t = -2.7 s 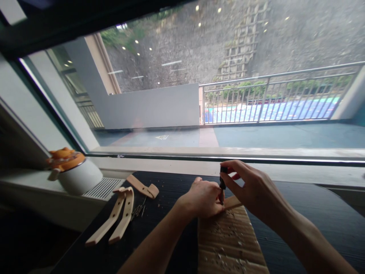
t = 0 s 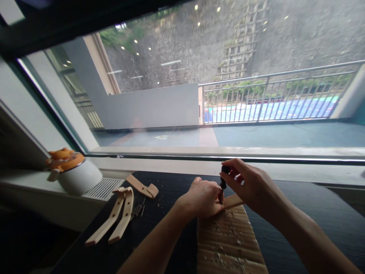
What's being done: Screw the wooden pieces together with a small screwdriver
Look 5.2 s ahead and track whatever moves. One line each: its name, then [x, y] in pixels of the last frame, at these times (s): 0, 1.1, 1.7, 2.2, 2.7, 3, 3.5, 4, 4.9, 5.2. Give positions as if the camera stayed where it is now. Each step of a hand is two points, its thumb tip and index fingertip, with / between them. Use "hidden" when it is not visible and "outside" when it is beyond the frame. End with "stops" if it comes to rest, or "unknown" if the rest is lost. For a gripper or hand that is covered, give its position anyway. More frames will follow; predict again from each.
right hand: [223, 174]/[222, 168] [222, 175]/[216, 169] [221, 178]/[213, 171] [224, 176]/[216, 168] [223, 175]/[216, 166] [223, 175]/[216, 170] [227, 171]/[226, 166] [226, 174]/[219, 167] stops

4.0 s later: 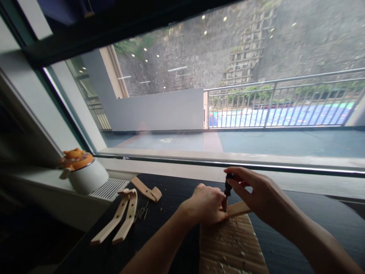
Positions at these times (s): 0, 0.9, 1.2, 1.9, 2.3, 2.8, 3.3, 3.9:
small black-handled screwdriver: [228, 190] [227, 190] [227, 189] [235, 212] outside outside outside outside
light wooden strip: [233, 211] [233, 211] [233, 209] [243, 233] outside outside outside outside
left hand: [228, 214]/[223, 212] [228, 213]/[223, 213] [228, 213]/[226, 210] [237, 241]/[231, 234] outside outside outside outside
right hand: [231, 181]/[223, 174] [229, 180]/[221, 174] [230, 179]/[223, 174] [238, 198]/[230, 187] outside/[246, 255] outside/[250, 260] outside/[245, 268] outside/[239, 252]

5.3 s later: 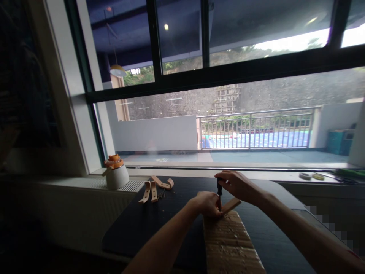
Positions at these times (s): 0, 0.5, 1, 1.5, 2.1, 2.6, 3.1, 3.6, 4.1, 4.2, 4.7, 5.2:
right hand: [221, 181]/[213, 179] [218, 180]/[212, 180] [217, 180]/[213, 183] [220, 180]/[215, 182] [216, 180]/[217, 179] [215, 181]/[215, 178] [215, 183]/[215, 180] [215, 183]/[215, 180] stops

